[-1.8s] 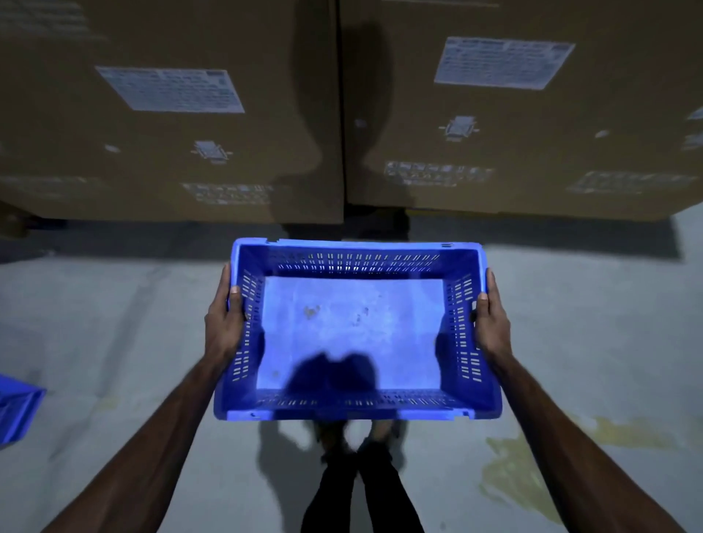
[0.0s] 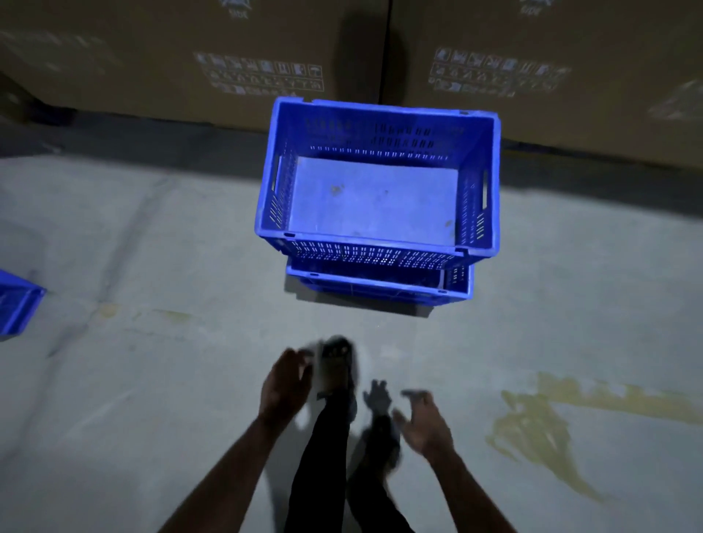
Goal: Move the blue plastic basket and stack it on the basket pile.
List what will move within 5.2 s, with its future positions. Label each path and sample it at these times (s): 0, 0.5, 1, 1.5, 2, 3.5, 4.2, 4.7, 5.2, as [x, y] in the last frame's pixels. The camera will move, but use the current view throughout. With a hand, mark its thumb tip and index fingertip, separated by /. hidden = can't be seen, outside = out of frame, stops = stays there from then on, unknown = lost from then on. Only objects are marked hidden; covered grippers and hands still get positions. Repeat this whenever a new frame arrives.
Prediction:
blue plastic basket with solid bottom: [378, 185] [378, 185] [379, 186] [385, 190] [394, 197] [396, 207] [388, 213] [392, 209] [384, 208]
left hand: [308, 357]/[309, 360] [330, 359]/[336, 355] [347, 256]/[337, 236] [348, 247]/[334, 245] [356, 256]/[341, 254] [355, 267]/[341, 262] [354, 275]/[341, 272] [351, 273]/[339, 271] [344, 284]/[333, 266]
right hand: [389, 403]/[401, 393] [397, 371]/[394, 359] [404, 264]/[413, 237] [407, 265]/[427, 253] [414, 270]/[441, 260] [408, 282]/[435, 279] [407, 281]/[440, 283] [406, 283]/[435, 284] [397, 287]/[427, 277]

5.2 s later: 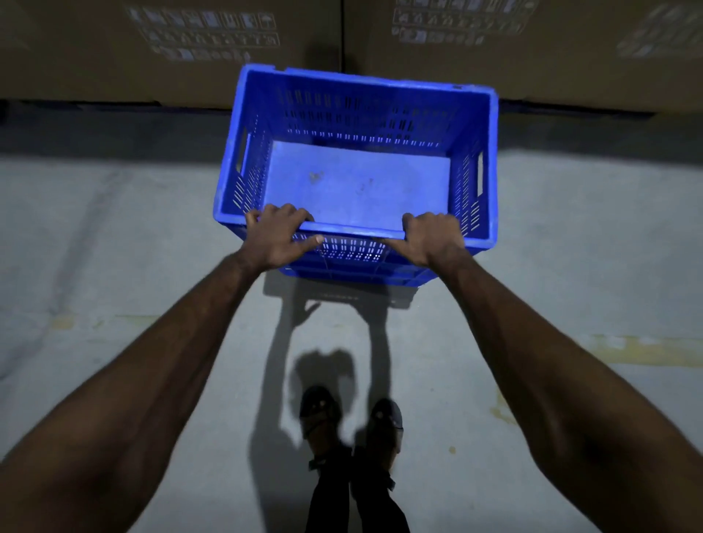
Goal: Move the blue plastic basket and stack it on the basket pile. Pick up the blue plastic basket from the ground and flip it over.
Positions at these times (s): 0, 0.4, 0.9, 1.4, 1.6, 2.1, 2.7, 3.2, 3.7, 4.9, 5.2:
left hand: [321, 237]/[307, 225] [347, 388]/[331, 343] outside outside unknown
right hand: [381, 237]/[413, 226] [388, 339]/[408, 265] outside/[484, 442] outside outside outside outside outside outside outside outside

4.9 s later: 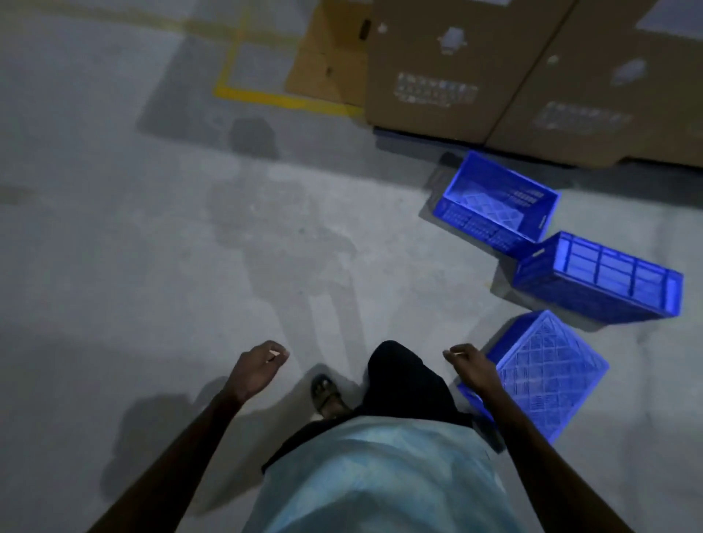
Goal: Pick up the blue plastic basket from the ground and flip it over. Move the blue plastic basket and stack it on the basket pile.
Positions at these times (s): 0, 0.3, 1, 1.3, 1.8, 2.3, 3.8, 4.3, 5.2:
blue plastic basket with lattice bottom: [495, 206] [495, 206] [495, 206] [495, 206] [495, 206] [493, 202] [454, 235] stops
left hand: [285, 357]/[284, 360] [295, 269]/[291, 273] [400, 119]/[395, 123] [434, 112]/[430, 111] [469, 175]/[464, 177] [464, 211]/[470, 211] [463, 198]/[463, 194] [469, 186]/[469, 186] [468, 181]/[473, 179]
right hand: [445, 354]/[451, 357] [431, 297]/[436, 302] [471, 199]/[474, 212] [480, 181]/[480, 196] [475, 203]/[478, 210] [490, 225]/[494, 222] [452, 250]/[466, 257] [481, 272]/[485, 280] [483, 270]/[493, 276]

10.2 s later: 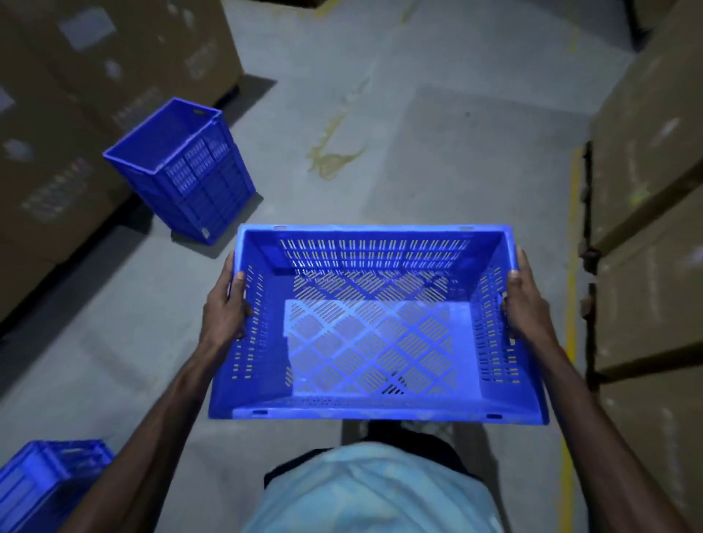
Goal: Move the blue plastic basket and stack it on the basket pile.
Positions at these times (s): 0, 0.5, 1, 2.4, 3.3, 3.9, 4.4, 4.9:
blue plastic basket with lattice bottom: [377, 326] [336, 164] [277, 83] [127, 68] [139, 107] stops
left hand: [238, 273]/[233, 246] [228, 148]/[217, 131] [186, 82]/[175, 69] [53, 76]/[36, 73] [80, 124]/[66, 126] [75, 115]/[62, 119] [125, 104]/[125, 105] [183, 112]/[181, 116]
right hand: [511, 271]/[520, 247] [405, 96]/[406, 81] [320, 19]/[318, 10] [143, 20]/[140, 17] [146, 62]/[146, 56] [148, 65]/[149, 61] [167, 61]/[161, 53] [203, 77]/[202, 80]

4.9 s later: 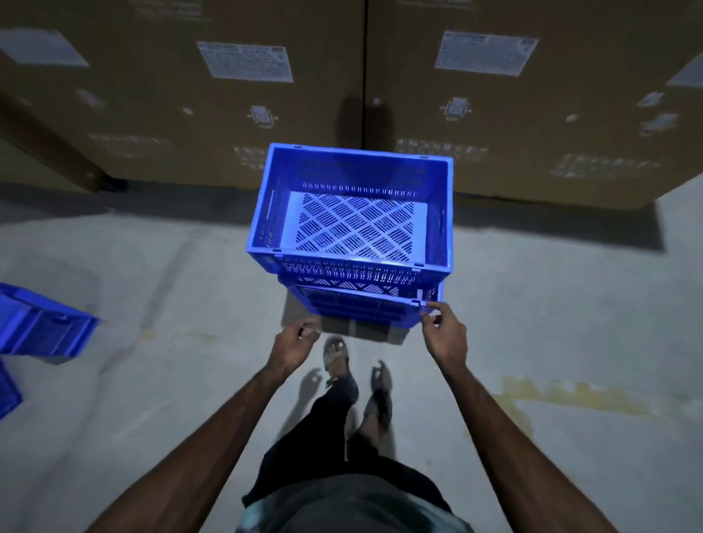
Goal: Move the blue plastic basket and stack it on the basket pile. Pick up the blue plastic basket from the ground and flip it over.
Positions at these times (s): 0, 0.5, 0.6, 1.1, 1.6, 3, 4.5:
blue plastic basket with lattice bottom: [353, 217] [353, 217] [353, 216] [363, 213] [363, 219] [369, 232] [362, 239]
left hand: [316, 334]/[317, 326] [314, 270]/[303, 253] [321, 261]/[308, 237] [333, 264]/[306, 254] [338, 264]/[304, 260] [342, 282]/[311, 276] [333, 485]/[328, 454]
right hand: [424, 315]/[427, 309] [374, 270]/[384, 252] [361, 263]/[373, 240] [370, 267]/[387, 259] [368, 275]/[385, 266] [373, 288]/[392, 282] [375, 462]/[382, 425]

